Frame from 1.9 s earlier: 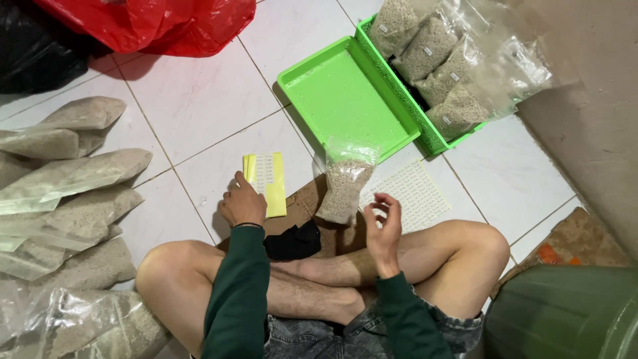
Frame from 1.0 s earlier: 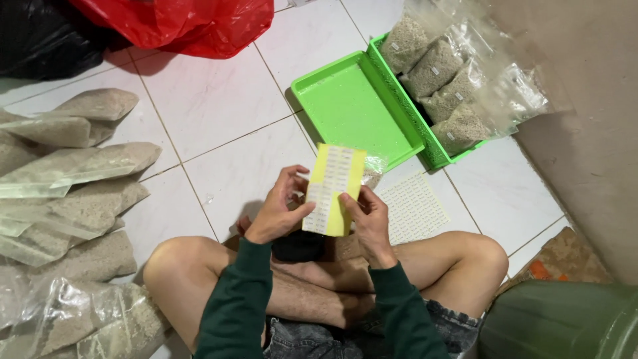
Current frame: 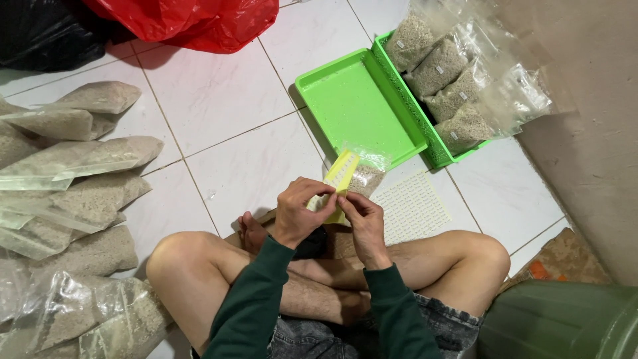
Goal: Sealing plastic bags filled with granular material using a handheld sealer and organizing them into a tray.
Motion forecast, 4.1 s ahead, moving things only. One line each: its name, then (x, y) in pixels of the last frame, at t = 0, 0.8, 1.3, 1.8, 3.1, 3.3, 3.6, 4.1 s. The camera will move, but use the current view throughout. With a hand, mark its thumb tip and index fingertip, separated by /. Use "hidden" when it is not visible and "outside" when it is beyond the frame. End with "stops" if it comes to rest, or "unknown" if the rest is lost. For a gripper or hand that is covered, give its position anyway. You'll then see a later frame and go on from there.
yellow sheet of sticker labels: (339, 179) (341, 180) (341, 181) (338, 180) (279, 187) stops
small white sticker label: hidden hidden hidden hidden hidden (330, 194) (334, 192) (366, 197)
left hand: (334, 193)/(332, 191) (332, 193)/(332, 194) (332, 192)/(332, 196) (333, 192)/(331, 194) (319, 185)/(318, 188) (329, 191)/(327, 194) (336, 200)/(334, 197) (328, 195)/(330, 183)
right hand: (340, 199)/(338, 192) (341, 199)/(338, 195) (340, 199)/(337, 196) (341, 199)/(337, 195) (332, 196)/(327, 194) (336, 197)/(330, 195) (341, 198)/(335, 196) (370, 200)/(369, 199)

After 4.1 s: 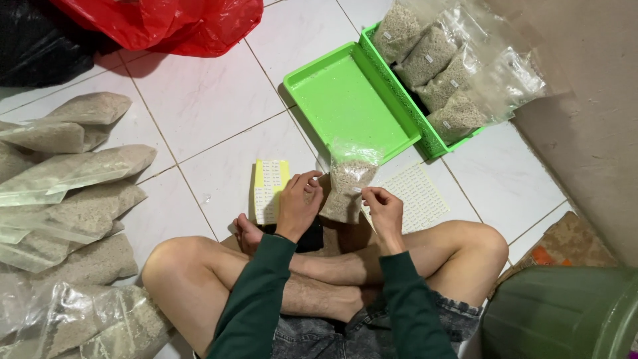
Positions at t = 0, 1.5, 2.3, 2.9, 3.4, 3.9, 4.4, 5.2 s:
clear zip bag of beige granules: (348, 182) (353, 177) (354, 177) (359, 176) (383, 121) (436, 27) (427, 26) (422, 31)
left hand: (319, 190)/(320, 177) (348, 186)/(325, 173) (345, 182)/(325, 173) (351, 219)/(328, 169) (325, 206)/(311, 158) (323, 215)/(317, 178) (328, 216)/(320, 187) (327, 207)/(325, 180)
right hand: (363, 192)/(362, 192) (352, 189)/(378, 182) (359, 185)/(374, 181) (337, 202)/(360, 182) (357, 151)/(386, 131) (407, 58)/(443, 59) (396, 58)/(446, 54) (391, 65)/(425, 59)

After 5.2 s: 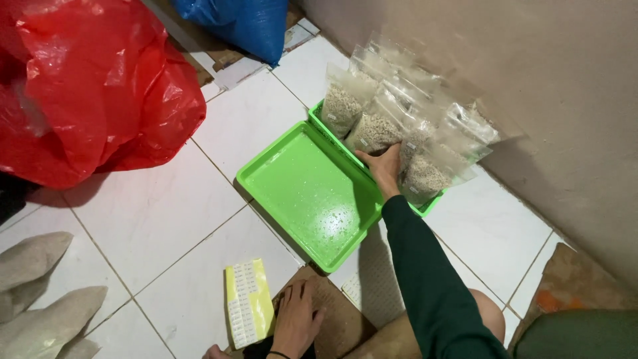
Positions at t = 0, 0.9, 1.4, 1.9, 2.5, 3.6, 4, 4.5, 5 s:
clear zip bag of beige granules: (379, 126) (381, 144) stops
clear zip bag of beige granules: hidden hidden outside outside outside outside outside (329, 312) (336, 305)
left hand: (320, 311)/(312, 280) (303, 309)/(310, 283) (303, 320)/(301, 312) outside outside outside outside (330, 311)/(326, 322) (332, 338)/(303, 290)
right hand: (356, 152)/(387, 140) (344, 234)/(350, 215) (320, 345)/(319, 332) outside outside outside outside (341, 346)/(349, 338) (357, 314)/(363, 312)

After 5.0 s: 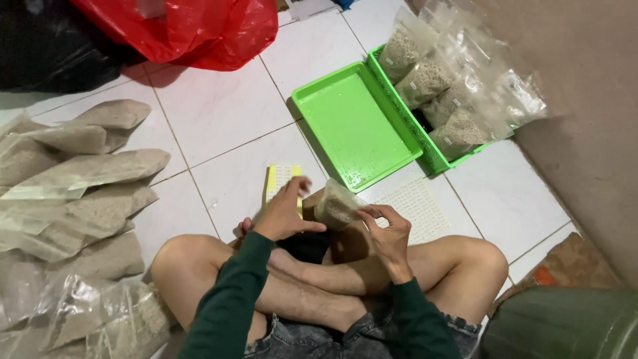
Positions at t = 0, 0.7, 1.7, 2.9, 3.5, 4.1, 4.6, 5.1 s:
left hand: (328, 229)/(312, 187) (344, 226)/(328, 168) (342, 216)/(329, 171) (324, 188)/(299, 175) (321, 190)/(301, 179) (326, 192)/(308, 177) (327, 195)/(309, 179) (330, 199)/(309, 180)
right hand: (355, 213)/(360, 212) (352, 208)/(361, 198) (349, 197)/(352, 199) (351, 190)/(353, 191) (350, 192)/(353, 191) (345, 191)/(347, 191) (336, 197)/(339, 194) (335, 198)/(340, 195)

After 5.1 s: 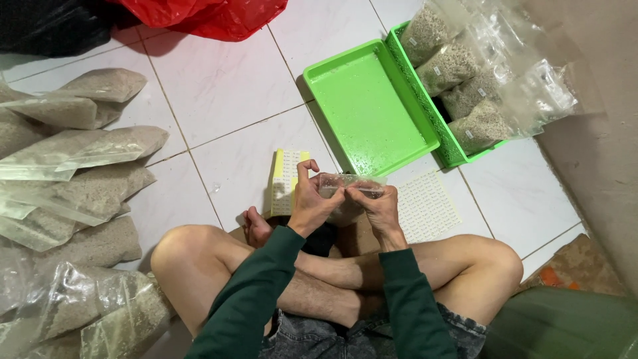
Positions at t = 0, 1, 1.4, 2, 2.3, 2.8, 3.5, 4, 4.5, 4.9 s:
left hand: (340, 192)/(319, 171) (343, 190)/(321, 170) (343, 190)/(320, 167) (345, 190)/(324, 164) (344, 190)/(323, 163) (346, 192)/(325, 162) (344, 191)/(323, 160) stops
right hand: (345, 191)/(349, 188) (350, 189)/(352, 187) (354, 189)/(357, 187) (362, 189)/(363, 189) (361, 188)/(361, 189) (366, 189)/(369, 191) (369, 184)/(369, 185) (372, 184)/(374, 184) stops

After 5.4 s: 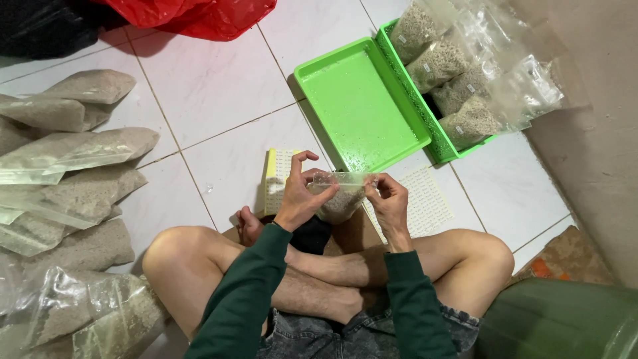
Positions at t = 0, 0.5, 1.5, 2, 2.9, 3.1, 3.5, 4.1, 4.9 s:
left hand: (336, 186)/(315, 158) (336, 186)/(316, 158) (328, 188)/(309, 168) (325, 184)/(307, 165) (328, 183)/(309, 167) (327, 183)/(308, 169) (326, 182)/(306, 167) (327, 179)/(305, 167) (325, 181)/(310, 170)
right hand: (363, 185)/(368, 187) (356, 187)/(359, 185) stops

